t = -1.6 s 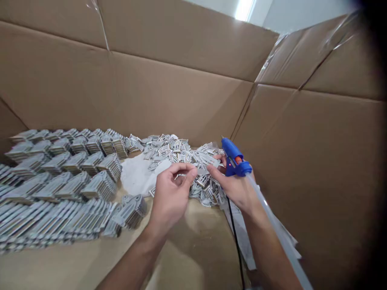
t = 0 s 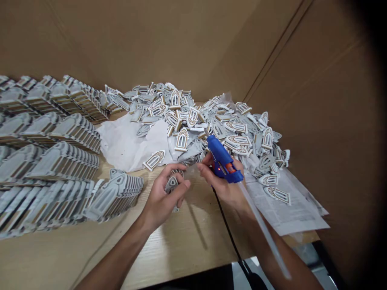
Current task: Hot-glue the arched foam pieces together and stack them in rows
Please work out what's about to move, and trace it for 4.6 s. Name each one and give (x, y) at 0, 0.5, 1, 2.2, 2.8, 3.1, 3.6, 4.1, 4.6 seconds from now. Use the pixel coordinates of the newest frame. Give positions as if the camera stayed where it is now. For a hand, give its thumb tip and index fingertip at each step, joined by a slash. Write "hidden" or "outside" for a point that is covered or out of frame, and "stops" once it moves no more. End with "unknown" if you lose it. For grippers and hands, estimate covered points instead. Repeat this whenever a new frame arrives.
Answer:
blue hot glue gun: (223, 160) (224, 159) (215, 164) (219, 161) (215, 164) (225, 159) (221, 162) (215, 165) (217, 162)
left hand: (191, 179)/(187, 171) (190, 180)/(186, 186) (194, 181)/(191, 176) (190, 175)/(186, 182) (183, 172)/(187, 177) (183, 171)/(187, 176) (182, 170)/(187, 176) (183, 171)/(187, 179) (181, 169)/(186, 174)
right hand: (198, 165)/(204, 164) (198, 164)/(204, 165) (194, 174)/(198, 172) (197, 165)/(202, 166) (192, 177)/(200, 171) (202, 161)/(207, 163) (199, 165)/(206, 168) (192, 178)/(204, 171) (204, 158)/(196, 169)

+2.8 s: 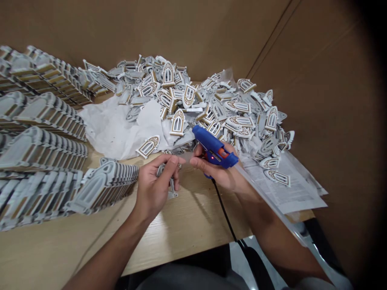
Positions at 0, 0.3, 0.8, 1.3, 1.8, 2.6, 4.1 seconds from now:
blue hot glue gun: (213, 147) (226, 141) (221, 145) (214, 149) (216, 145) stops
small clear plastic film: (186, 160) (187, 157) (186, 155) (187, 158) (186, 161) (192, 164) (193, 167)
left hand: (178, 157)/(183, 163) (179, 157)/(183, 162) (177, 155)/(184, 162) (179, 157)/(183, 165) (177, 155)/(182, 160) (188, 161)/(191, 161) (194, 169)/(193, 172)
right hand: (189, 163)/(198, 156) (199, 145)/(204, 147) (196, 149)/(204, 152) (189, 163)/(201, 156) (201, 141)/(193, 155) (192, 157)/(204, 154) (192, 163)/(204, 155)

